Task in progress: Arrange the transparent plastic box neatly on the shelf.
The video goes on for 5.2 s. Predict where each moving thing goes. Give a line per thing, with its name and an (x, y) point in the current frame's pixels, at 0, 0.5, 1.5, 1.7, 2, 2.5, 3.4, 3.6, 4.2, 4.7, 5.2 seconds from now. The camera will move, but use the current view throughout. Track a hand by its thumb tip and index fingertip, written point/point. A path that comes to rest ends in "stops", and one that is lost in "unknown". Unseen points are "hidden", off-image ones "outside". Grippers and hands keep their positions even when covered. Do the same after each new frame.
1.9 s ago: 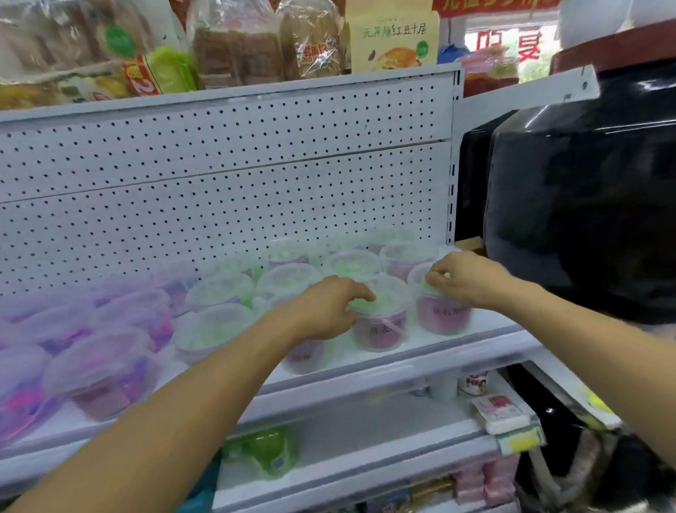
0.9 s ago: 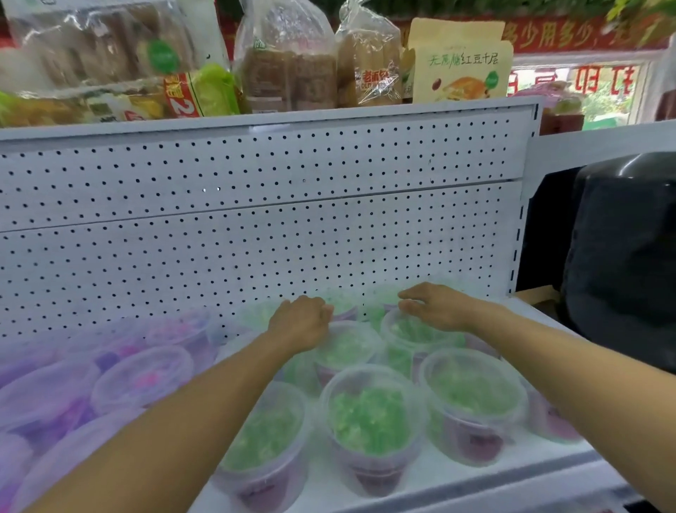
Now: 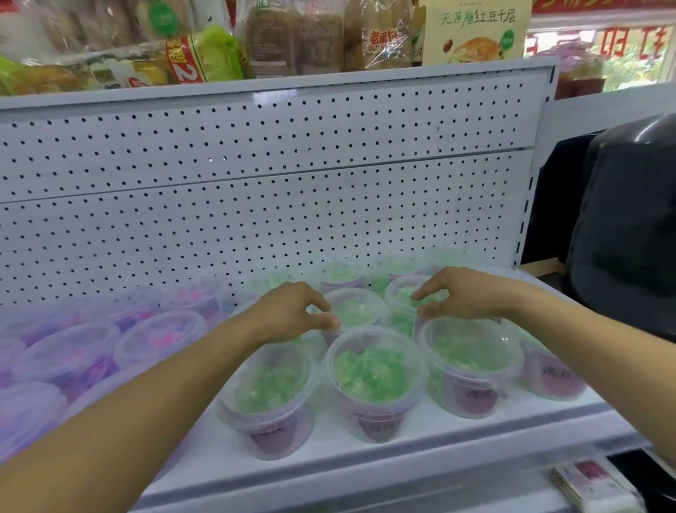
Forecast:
clear tub of green pods: (265, 323) (265, 323) (265, 323) (265, 323) (265, 323) (265, 323) (274, 320) (279, 319) (278, 320) (270, 319) (270, 319)
clear tub of green pods: (354, 311) (350, 313) (350, 313) (350, 313) (350, 313) (350, 313) (334, 313) (334, 314) (335, 319) (341, 324) (341, 324)
left hand: (341, 321)/(332, 307) (351, 314)/(343, 304) (391, 405)/(370, 354) (389, 403)/(370, 355) (382, 348)/(373, 356) (261, 261)/(260, 264) (264, 327)/(253, 317) (274, 328)/(255, 314) (274, 315)/(256, 312) (285, 409)/(265, 352) (296, 395)/(256, 352)
right hand: (416, 312)/(410, 296) (420, 318)/(409, 298) (449, 375)/(427, 338) (460, 387)/(428, 337) (447, 377)/(426, 338) (344, 294)/(341, 277) (341, 316)/(337, 316) (341, 317)/(338, 320) (336, 323)/(333, 303) (346, 396)/(339, 357) (347, 389)/(339, 355)

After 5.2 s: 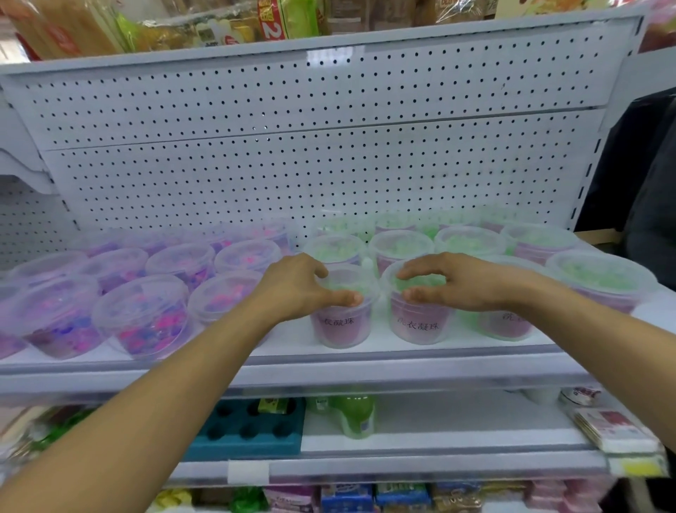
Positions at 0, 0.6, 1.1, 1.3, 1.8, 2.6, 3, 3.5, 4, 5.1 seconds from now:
clear tub of pink and blue pods: (248, 258) (248, 258) (248, 258) (248, 258) (243, 265) (233, 264) (233, 264) stops
clear tub of pink and blue pods: (180, 262) (180, 262) (180, 262) (180, 262) (173, 260) (151, 259) (151, 259) (164, 259) stops
left hand: (362, 294)/(327, 268) (262, 261)/(251, 245) (192, 226)/(175, 245) (195, 227)/(170, 239) (160, 262)/(178, 249) (149, 229)/(127, 249) (143, 280)/(161, 264) (154, 274)/(170, 258) (179, 239)/(177, 245) (144, 259)/(159, 247)
right hand: (402, 295)/(395, 275) (327, 253)/(325, 245) (253, 224)/(277, 229) (250, 228)/(278, 238) (232, 257)/(257, 241) (213, 265)/(258, 243) (218, 266)/(257, 243) (215, 267)/(255, 245) (218, 265)/(254, 243) (208, 264)/(227, 243)

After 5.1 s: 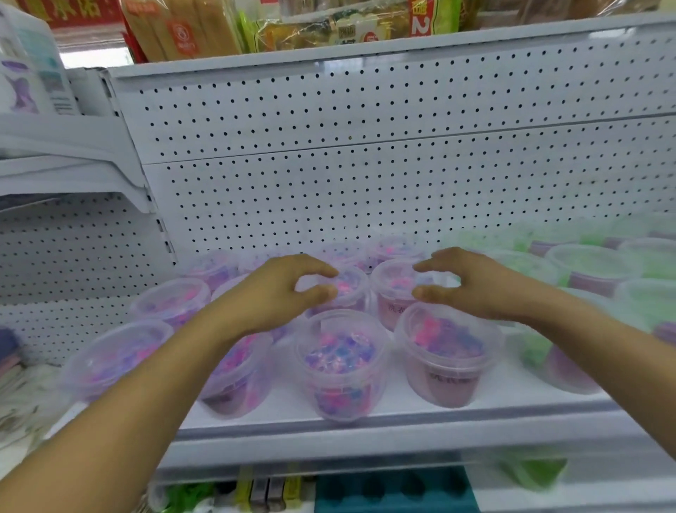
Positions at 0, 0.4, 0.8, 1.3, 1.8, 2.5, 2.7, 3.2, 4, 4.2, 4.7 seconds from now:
clear tub of pink and blue pods: (448, 353) (445, 353) (445, 353) (446, 354) (446, 357) (443, 357) (442, 357) (434, 354) (423, 349) stops
left hand: (335, 289)/(337, 274) (368, 391)/(347, 335) (338, 398)/(347, 361) (318, 361)/(335, 338) (350, 366)/(349, 339) (335, 402)/(331, 380) (358, 366)/(352, 342) (335, 376)/(336, 354) (221, 270)/(230, 263) (238, 257)/(245, 263) (237, 256)/(258, 255)
right hand: (412, 293)/(409, 266) (452, 368)/(430, 322) (453, 368)/(434, 327) (454, 370)/(435, 326) (456, 371)/(437, 327) (442, 380)/(423, 329) (444, 382)/(423, 327) (446, 372)/(424, 328) (325, 265)/(326, 270) (309, 246)/(321, 254) (315, 252)/(344, 266)

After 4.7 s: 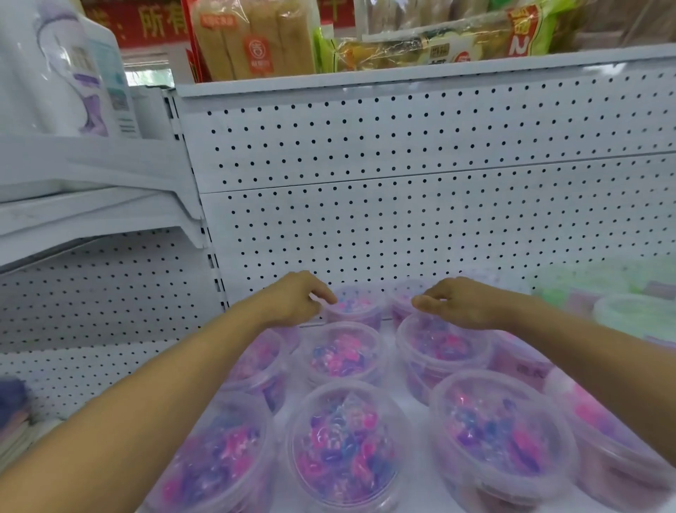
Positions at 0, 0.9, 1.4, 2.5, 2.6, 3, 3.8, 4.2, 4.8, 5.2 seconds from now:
clear tub of pink and blue pods: (501, 442) (501, 442) (501, 442) (501, 442) (501, 442) (501, 442) (503, 470) (515, 486) outside outside
clear tub of pink and blue pods: (346, 450) (346, 450) (346, 450) (346, 450) (346, 450) (346, 450) (385, 484) (387, 484) (371, 486) (381, 482)
clear tub of pink and blue pods: (211, 460) (211, 460) (211, 460) (211, 460) (211, 460) (211, 460) (211, 460) (211, 460) (224, 485) (226, 496)
clear tub of pink and blue pods: (444, 349) (444, 349) (430, 356) hidden hidden hidden (449, 344) stops
clear tub of pink and blue pods: (257, 367) (257, 367) hidden (258, 363) (269, 365) (268, 377) stops
left hand: (315, 300)/(336, 299) (252, 308)/(249, 295) (299, 361)/(319, 355) (238, 357)/(230, 346) (249, 365)/(244, 352) (292, 403)/(282, 352) outside/(376, 404) outside/(375, 395) (258, 497)/(225, 399) (276, 481)/(262, 405)
right hand: (413, 298)/(437, 311) (358, 320)/(346, 288) (417, 341)/(418, 350) (362, 366)/(356, 367) (364, 368)/(363, 374) (386, 367)/(366, 354) (486, 497)/(453, 410) (506, 495)/(468, 419) outside/(383, 478) outside/(420, 488)

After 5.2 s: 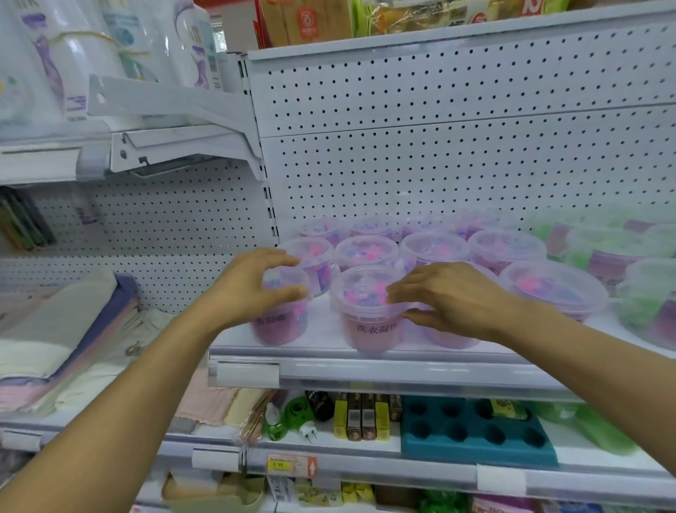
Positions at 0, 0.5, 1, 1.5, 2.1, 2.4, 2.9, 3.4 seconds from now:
clear tub of pink and blue pods: (555, 293) (555, 293) (555, 293) (555, 293) (548, 304) (533, 303) (532, 302) (535, 296)
clear tub of pink and blue pods: (280, 307) (298, 306) (301, 307) (293, 308) (284, 298) (281, 300) (305, 299) (289, 301)
left hand: (309, 290)/(302, 259) (309, 316)/(290, 271) (320, 308)/(296, 259) (309, 301)/(281, 263) (385, 323)/(354, 272) (381, 316)/(357, 276) (357, 303)/(315, 254) (348, 306)/(300, 270)
right hand: (405, 320)/(393, 307) (390, 314)/(387, 295) (404, 309)/(391, 266) (456, 305)/(437, 286) (560, 330)/(553, 284) (547, 322)/(540, 284) (482, 322)/(482, 274) (487, 308)/(477, 284)

